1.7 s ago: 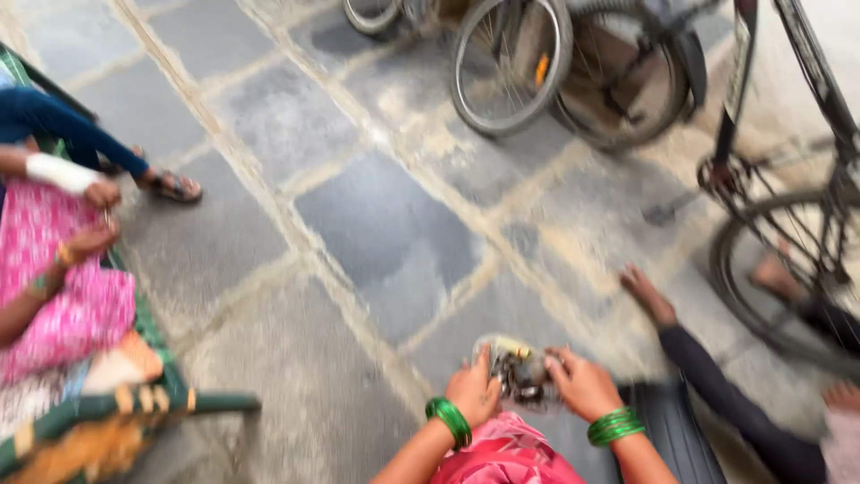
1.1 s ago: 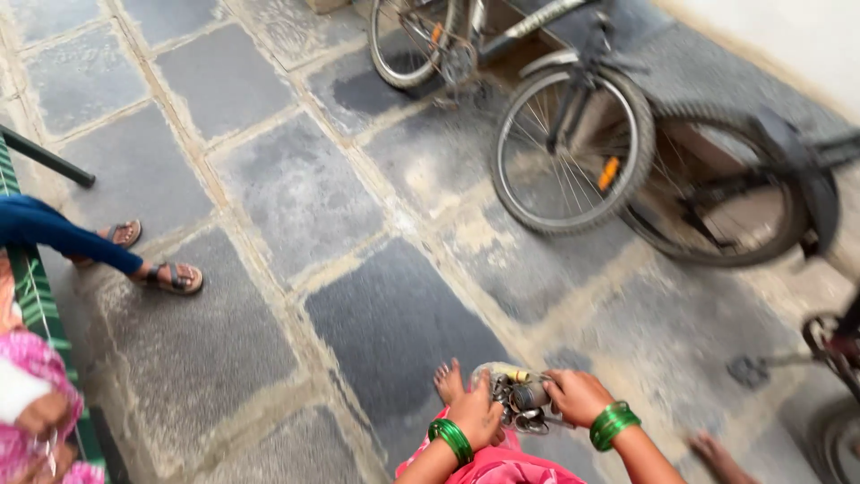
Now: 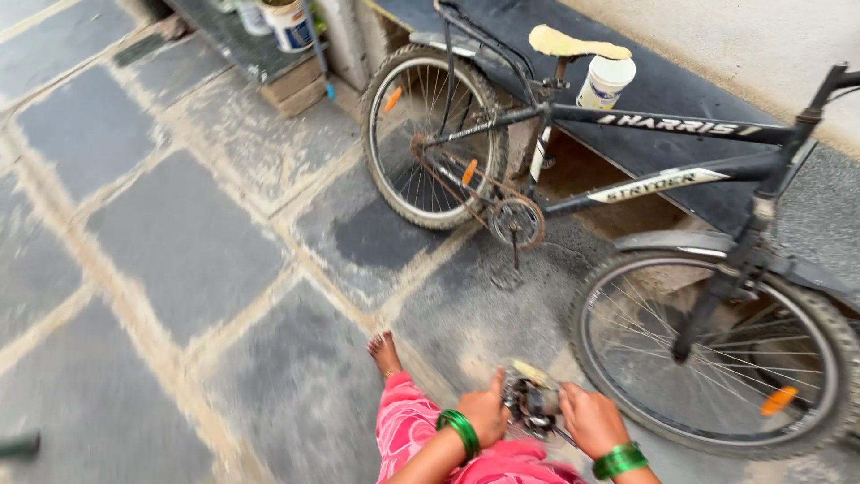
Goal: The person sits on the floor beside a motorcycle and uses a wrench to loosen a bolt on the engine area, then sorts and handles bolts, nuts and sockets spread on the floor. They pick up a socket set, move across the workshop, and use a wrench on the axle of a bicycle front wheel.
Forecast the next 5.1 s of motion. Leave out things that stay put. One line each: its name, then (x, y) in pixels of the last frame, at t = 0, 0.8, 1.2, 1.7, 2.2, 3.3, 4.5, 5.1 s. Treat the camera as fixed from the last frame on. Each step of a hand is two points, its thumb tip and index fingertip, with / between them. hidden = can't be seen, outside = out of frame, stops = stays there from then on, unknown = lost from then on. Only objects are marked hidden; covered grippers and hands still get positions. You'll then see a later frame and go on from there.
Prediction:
clear plastic tool jar: (531, 399) (457, 288) (439, 271) (459, 279) (473, 288) (431, 281) (462, 315) (494, 345)
bunch of small spanners, sockets and bolts: (531, 405) (453, 293) (434, 272) (456, 280) (471, 288) (435, 281) (473, 280) (462, 295)
left hand: (504, 408)/(494, 365) (390, 258)/(399, 250) (344, 270)/(351, 269) (402, 302)/(408, 306) (390, 208)/(394, 197) (404, 274)/(438, 252) (467, 297)/(468, 321) (442, 299)/(455, 282)
right hand: (561, 395)/(562, 390) (479, 295)/(482, 302) (453, 280)/(451, 289) (470, 284)/(470, 288) (483, 299)/(477, 303) (453, 296)/(449, 299) (485, 310)/(484, 315) (487, 361)/(496, 368)

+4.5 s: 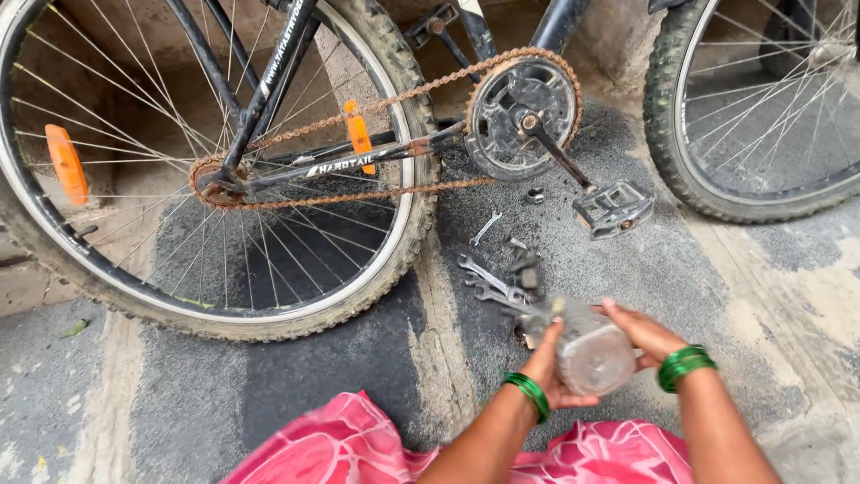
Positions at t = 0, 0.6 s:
clear plastic tool jar: (580, 348) (639, 329)
bunch of small spanners, sockets and bolts: (521, 289) (539, 324)
left hand: (559, 317)/(591, 345) (528, 366)/(497, 323)
right hand: (610, 299)/(595, 310) (673, 357)/(685, 350)

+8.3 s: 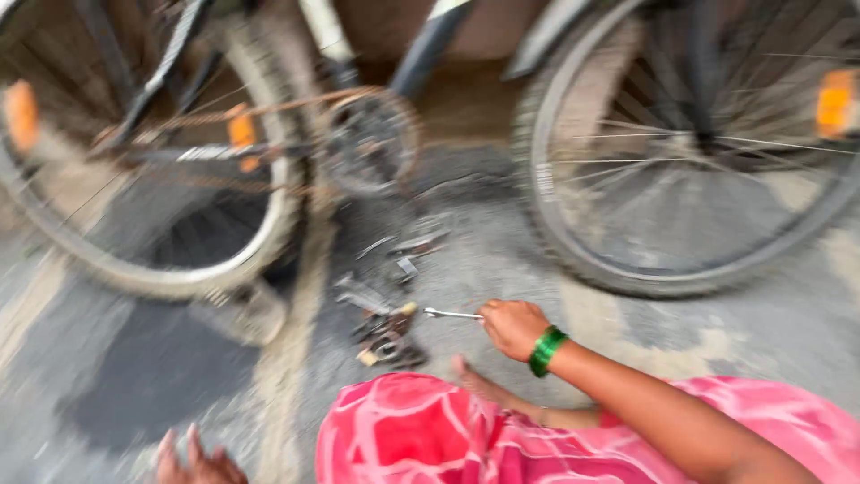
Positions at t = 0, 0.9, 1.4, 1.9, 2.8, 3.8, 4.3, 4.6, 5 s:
large silver open-ended wrench: (470, 316) (701, 208) (685, 206) (671, 198) (683, 213) (685, 210) (678, 207) (673, 208) (667, 198)
left hand: (180, 444)/(171, 439) (595, 230)/(598, 226) (603, 223)/(606, 222) (603, 223)/(606, 210) (674, 205)/(682, 218) (642, 218)/(646, 223) (662, 240)/(654, 231) (658, 244)/(653, 235) (635, 218)/(633, 208)
right hand: (483, 320)/(485, 318) (706, 217)/(695, 216) (684, 206)/(672, 208) (669, 198)/(658, 199) (703, 216)/(695, 203) (686, 205)/(671, 214) (685, 200)/(669, 206) (682, 202)/(667, 206) (676, 195)/(661, 194)

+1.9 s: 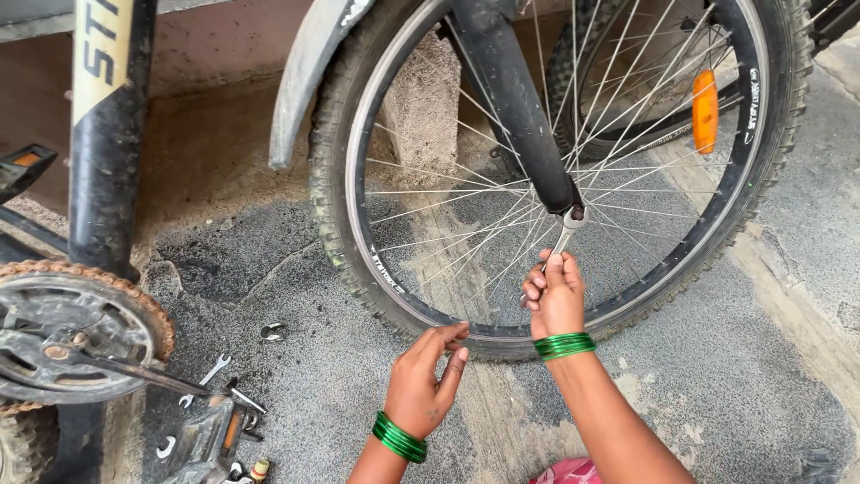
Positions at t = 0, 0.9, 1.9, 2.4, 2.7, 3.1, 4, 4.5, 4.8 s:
large silver open-ended wrench: (554, 255) (564, 301) (575, 261) (566, 262) (560, 262) (549, 259) (532, 241) stops
left hand: (464, 350)/(466, 325) (551, 295)/(566, 301) (525, 289)/(533, 283) (553, 311)/(544, 291) (550, 313)/(545, 296) (515, 297)/(512, 281) (486, 259)/(491, 252) (486, 252)/(489, 243) (489, 242)/(491, 235)
right hand: (551, 255)/(539, 259) (588, 303)/(576, 289) (574, 255)/(560, 265) (571, 254)/(555, 262) (569, 255)/(553, 261) (559, 249)/(542, 250) (557, 236)/(533, 227) (587, 245)/(600, 223) (573, 234)/(590, 206)

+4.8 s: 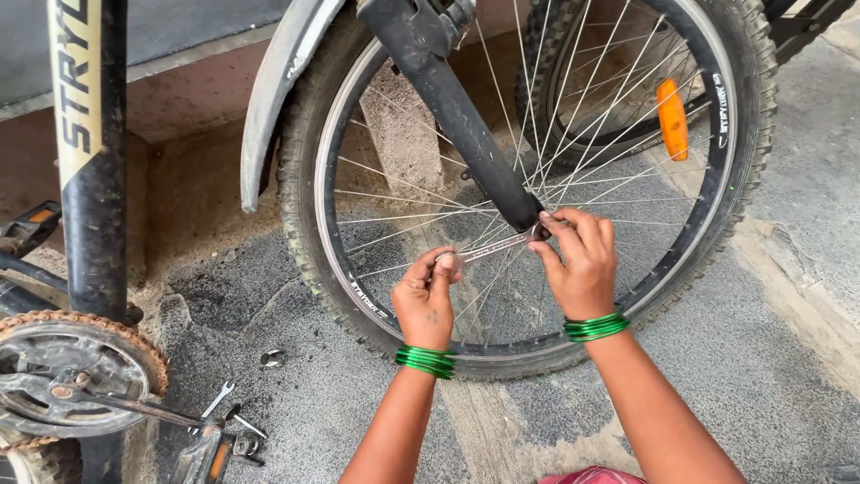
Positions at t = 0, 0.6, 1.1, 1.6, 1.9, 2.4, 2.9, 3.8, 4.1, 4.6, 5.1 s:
large silver open-ended wrench: (492, 247) (490, 244) (491, 244) (547, 181) (578, 181) (576, 170) (580, 176) (586, 230) (588, 222) (587, 227) (569, 256)
left hand: (446, 257)/(451, 249) (449, 255)/(450, 245) (435, 180)/(452, 146) (471, 181)/(494, 132) (473, 180)/(494, 135) (474, 177)/(491, 131) (474, 176)/(489, 130) (468, 176)/(482, 133) (472, 173)/(484, 128) (477, 180)/(490, 135) (477, 176)/(492, 129)
right hand: (531, 244)/(544, 215) (469, 266)/(485, 224) (467, 257)/(464, 250) (512, 198)/(519, 197) (581, 156)/(581, 157) (605, 117)/(585, 128) (613, 134)/(591, 144) (636, 228)/(614, 222) (632, 214)/(667, 202) (570, 226)/(594, 221) (558, 250)/(565, 265)

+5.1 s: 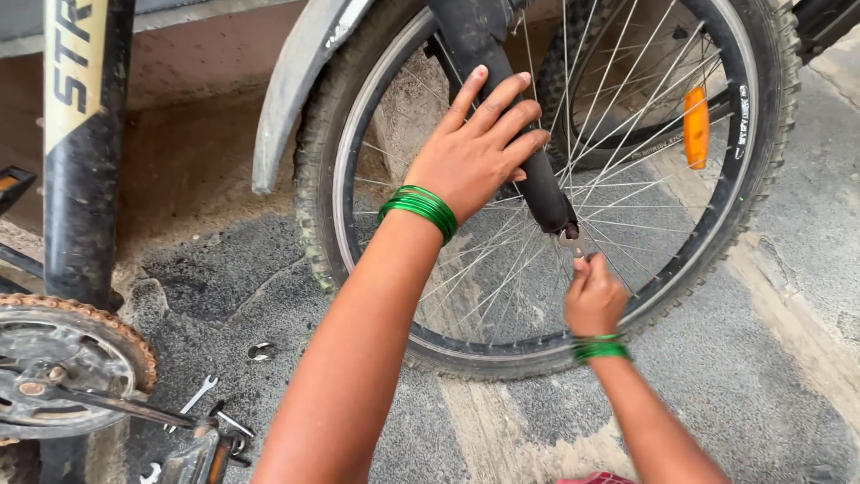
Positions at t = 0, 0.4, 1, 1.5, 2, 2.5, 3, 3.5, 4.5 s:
large silver open-ended wrench: (586, 266) (521, 254) (514, 248) (524, 243) (575, 224) (617, 208) (614, 236) (626, 253) (523, 261)
left hand: (518, 180)/(542, 133) (517, 179)/(539, 133) (478, 265)/(466, 262) (487, 245)/(485, 240) (615, 172)/(624, 164) (593, 210)/(590, 193) (568, 310)/(555, 298) (546, 304)/(541, 296) (482, 280)/(477, 271)
right hand: (576, 260)/(580, 275) (539, 246)/(506, 256) (536, 239)/(502, 246) (537, 240)/(539, 261) (595, 192)/(590, 170) (644, 192)/(653, 179) (644, 237)/(661, 217) (625, 263)/(642, 246) (517, 254)/(485, 269)

